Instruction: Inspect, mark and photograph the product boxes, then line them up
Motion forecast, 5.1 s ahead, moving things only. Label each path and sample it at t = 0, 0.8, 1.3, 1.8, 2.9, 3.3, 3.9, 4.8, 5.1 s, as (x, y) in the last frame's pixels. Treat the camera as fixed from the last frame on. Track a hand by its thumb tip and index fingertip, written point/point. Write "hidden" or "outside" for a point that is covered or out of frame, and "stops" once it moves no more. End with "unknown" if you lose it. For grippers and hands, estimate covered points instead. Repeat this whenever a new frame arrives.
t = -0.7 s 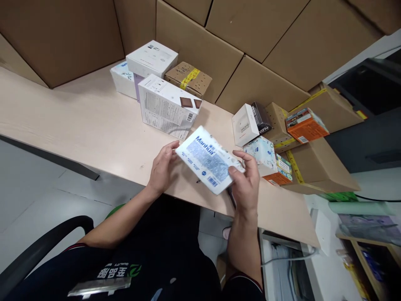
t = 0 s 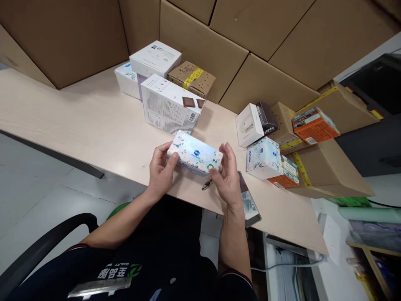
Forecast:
black pen: (207, 185) (207, 185) (207, 185) (209, 180) (253, 172) (241, 163) (241, 163) (240, 173) (217, 176)
left hand: (177, 153)/(173, 144) (169, 153)/(165, 145) (172, 153)/(165, 141) (171, 164)/(163, 141) (201, 172)/(207, 164) (203, 171)/(205, 164) (202, 171)/(206, 164) (200, 170)/(203, 162) (199, 169)/(202, 160)
right hand: (208, 168)/(224, 143) (217, 163)/(214, 158) (207, 164)/(206, 166) (219, 173)/(210, 164) (238, 162)/(232, 160) (224, 155)/(222, 161) (221, 155)/(216, 164) (233, 166)/(231, 158) (223, 179)/(214, 163)

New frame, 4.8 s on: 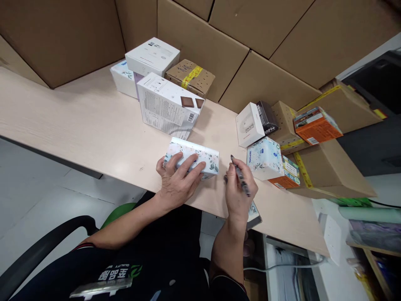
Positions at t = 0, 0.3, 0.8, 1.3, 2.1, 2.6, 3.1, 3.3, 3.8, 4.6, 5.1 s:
white and blue floral tissue pack: (192, 157) (193, 156) (191, 156) (190, 159) hidden hidden (175, 151) (175, 152) (188, 163) (191, 160) (239, 128)
black pen: (241, 176) (217, 178) (209, 188) stops
smartphone in a clear case: (253, 214) (253, 214) (235, 186) (239, 196) (201, 202) (201, 194) (201, 192) (202, 192) (256, 197) (249, 203) (249, 203)
right hand: (233, 168)/(232, 160) (223, 181)/(214, 164) (227, 184)/(234, 168) (234, 200)/(249, 186) (222, 181)/(185, 179) (218, 177)/(186, 175) (217, 176)/(179, 173) (218, 175)/(181, 168) (260, 194)/(257, 177) (205, 179)/(208, 148) (246, 141)/(257, 126)

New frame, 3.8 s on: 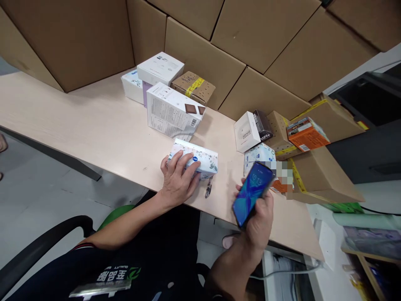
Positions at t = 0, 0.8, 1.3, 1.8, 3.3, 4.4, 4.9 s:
white and blue floral tissue pack: (194, 159) (194, 158) (239, 134) (235, 131) stops
smartphone in a clear case: (253, 195) (246, 201) stops
white Super Meal box: (174, 112) (174, 112) (174, 112) (174, 112) (181, 152) (190, 150) (193, 148)
right hand: (256, 194)/(253, 179) (205, 179)/(209, 150) (243, 146)/(253, 133) (212, 129)/(225, 115) (203, 174)/(206, 157) (208, 171)/(216, 147) unknown

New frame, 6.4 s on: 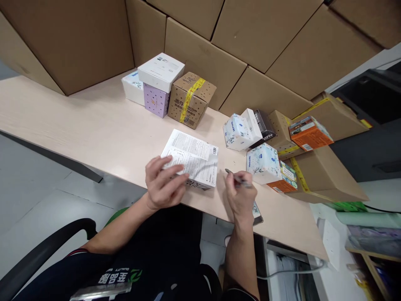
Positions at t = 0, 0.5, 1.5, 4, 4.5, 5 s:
black pen: (239, 180) (246, 166) (247, 169) hidden hidden hidden
smartphone in a clear case: (256, 212) (256, 212) (256, 212) (212, 187) (212, 186) (215, 187)
white Super Meal box: (190, 160) (188, 158) (188, 157) hidden hidden (182, 156)
left hand: (181, 180)/(189, 178) (210, 185)/(213, 177) (209, 185)/(214, 179) unknown
right hand: (230, 174)/(229, 177) (226, 158)/(225, 161) (232, 160)/(230, 159) (223, 176)/(202, 165) (225, 175)/(199, 165) (228, 175)/(204, 171)

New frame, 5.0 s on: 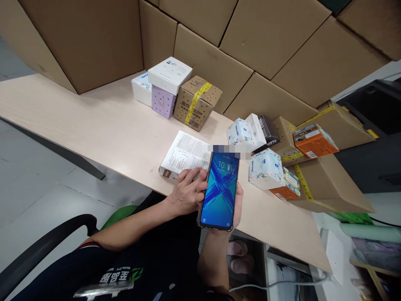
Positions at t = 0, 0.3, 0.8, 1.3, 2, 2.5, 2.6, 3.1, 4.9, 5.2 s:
smartphone in a clear case: (219, 189) (257, 200) (244, 200) (254, 208) stops
white Super Meal box: (186, 157) (191, 161) (191, 162) (193, 160) (225, 163) (233, 127) (232, 126) (239, 124) stops
brown dotted carton with yellow tape: (197, 103) (197, 103) (197, 103) (197, 103) (197, 103) (197, 103) (197, 103) (198, 100) (198, 140) (201, 141)
left hand: (207, 190)/(206, 189) (211, 188)/(214, 182) (201, 185)/(208, 178) (174, 157)/(177, 153) (183, 158)/(186, 139) (186, 164)/(186, 153) (186, 164)/(187, 155) (179, 158)/(178, 144) (166, 154)/(165, 132) unknown
right hand: (232, 178)/(208, 172) (271, 198)/(253, 182) (239, 203)/(246, 194) (216, 176)/(208, 185) (257, 172)/(254, 157) (233, 133)/(248, 126) (230, 126)/(243, 119) (194, 121)/(200, 102) (218, 169)/(220, 154) (221, 173)/(221, 163)

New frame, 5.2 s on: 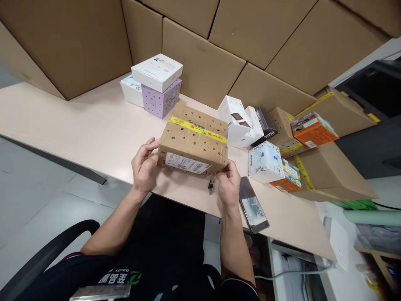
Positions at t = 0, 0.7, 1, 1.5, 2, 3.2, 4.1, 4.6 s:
black pen: (211, 185) (211, 185) (211, 185) (206, 187) (278, 171) (264, 151) (215, 186) (215, 186)
smartphone in a clear case: (253, 205) (253, 205) (253, 205) (253, 205) (253, 205) (253, 205) (240, 189) (246, 198)
brown dotted carton with yellow tape: (195, 140) (194, 146) (194, 147) (192, 149) (197, 150) (197, 147) (198, 149) (199, 152)
right hand: (217, 170)/(217, 160) (226, 162)/(215, 167) (219, 175)/(213, 172) (219, 177)/(213, 174) (265, 153)/(254, 150) (243, 138)/(240, 143) (231, 183)/(235, 171) (239, 199)/(254, 188)

